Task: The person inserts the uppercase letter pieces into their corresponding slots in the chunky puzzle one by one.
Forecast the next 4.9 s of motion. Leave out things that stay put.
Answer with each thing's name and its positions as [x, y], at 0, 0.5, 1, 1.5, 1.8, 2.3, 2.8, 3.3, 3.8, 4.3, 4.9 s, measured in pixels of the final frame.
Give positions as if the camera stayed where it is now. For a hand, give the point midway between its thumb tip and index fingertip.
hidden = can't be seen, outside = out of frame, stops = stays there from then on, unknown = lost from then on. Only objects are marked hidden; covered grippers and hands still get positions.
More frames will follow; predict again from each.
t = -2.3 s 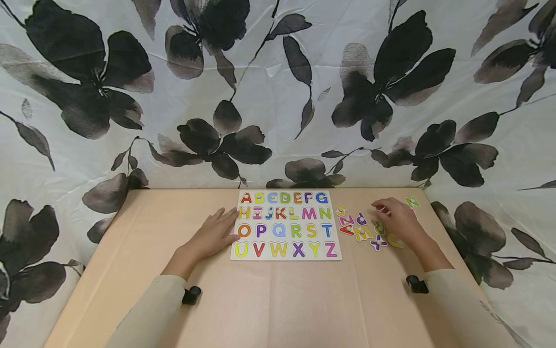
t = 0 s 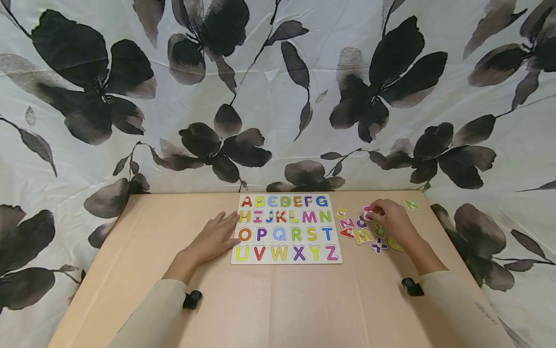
pink letter M piece: [368, 212] [344, 210] [318, 209] [307, 213] [306, 217] stops
right hand: [369, 214] [344, 211] [315, 208] [304, 214] [304, 217] [304, 219] [321, 209] [360, 206] [401, 205] [424, 203] [413, 208]

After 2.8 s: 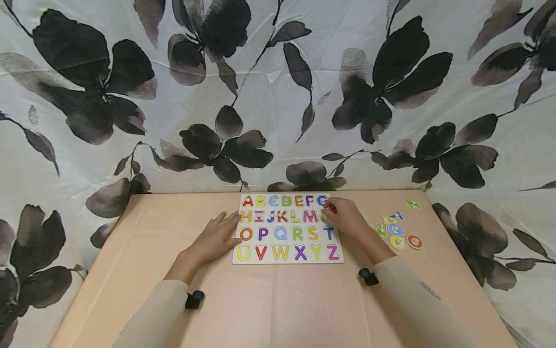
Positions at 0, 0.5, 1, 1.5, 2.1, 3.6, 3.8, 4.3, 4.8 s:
green letter N piece: [413, 204] [413, 204] [413, 204] [413, 204] [414, 211] [381, 210] [368, 212] [335, 217] [325, 223]
right hand: [322, 211] [362, 209] [404, 208] [427, 206] [416, 211] [385, 212] [373, 215] [339, 219] [325, 224]

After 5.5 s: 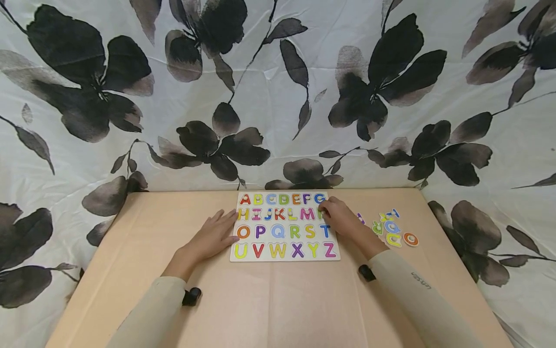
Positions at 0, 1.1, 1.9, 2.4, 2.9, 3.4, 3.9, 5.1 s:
orange letter O piece: [410, 240] hidden [409, 241] [407, 236] [380, 227] [344, 226] [311, 227] [242, 233]
right hand: [320, 214] [389, 224] [411, 244] [409, 237] [380, 227] [343, 227] [308, 230] [241, 230]

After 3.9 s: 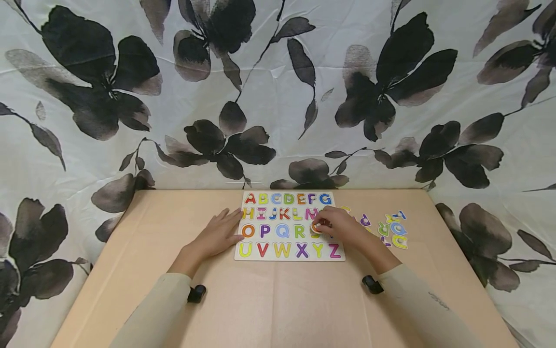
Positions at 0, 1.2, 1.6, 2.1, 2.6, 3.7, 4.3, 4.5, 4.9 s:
orange letter O piece: [317, 226] [248, 231] stops
right hand: [314, 230] [247, 228] [243, 231] [246, 230] [259, 223] [355, 218] [362, 223] stops

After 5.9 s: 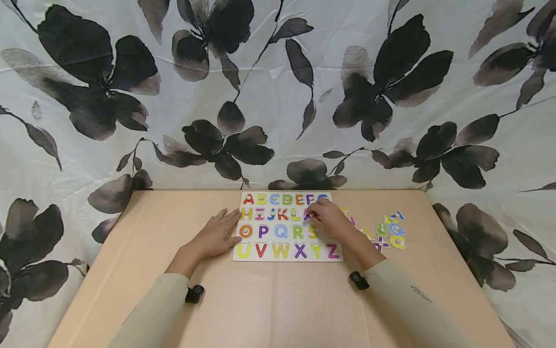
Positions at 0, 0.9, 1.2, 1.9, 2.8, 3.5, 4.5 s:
purple letter P piece: [308, 215] [264, 229] stops
right hand: [308, 217] [262, 229] [256, 230] [255, 230] [322, 216] [385, 224] [395, 228]

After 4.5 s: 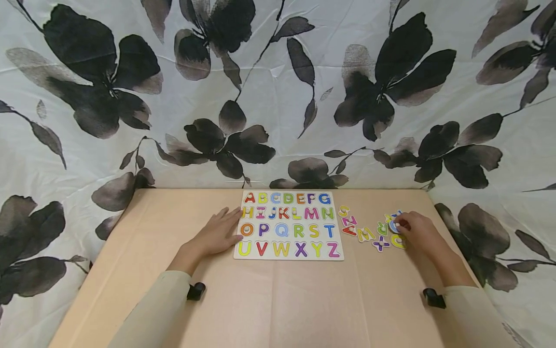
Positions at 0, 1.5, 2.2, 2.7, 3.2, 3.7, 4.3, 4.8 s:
light blue letter Q piece: [394, 226] [310, 221] [283, 228] stops
right hand: [397, 228] [308, 222] [283, 228] [279, 231] [276, 231] [294, 220] [341, 215] [376, 227]

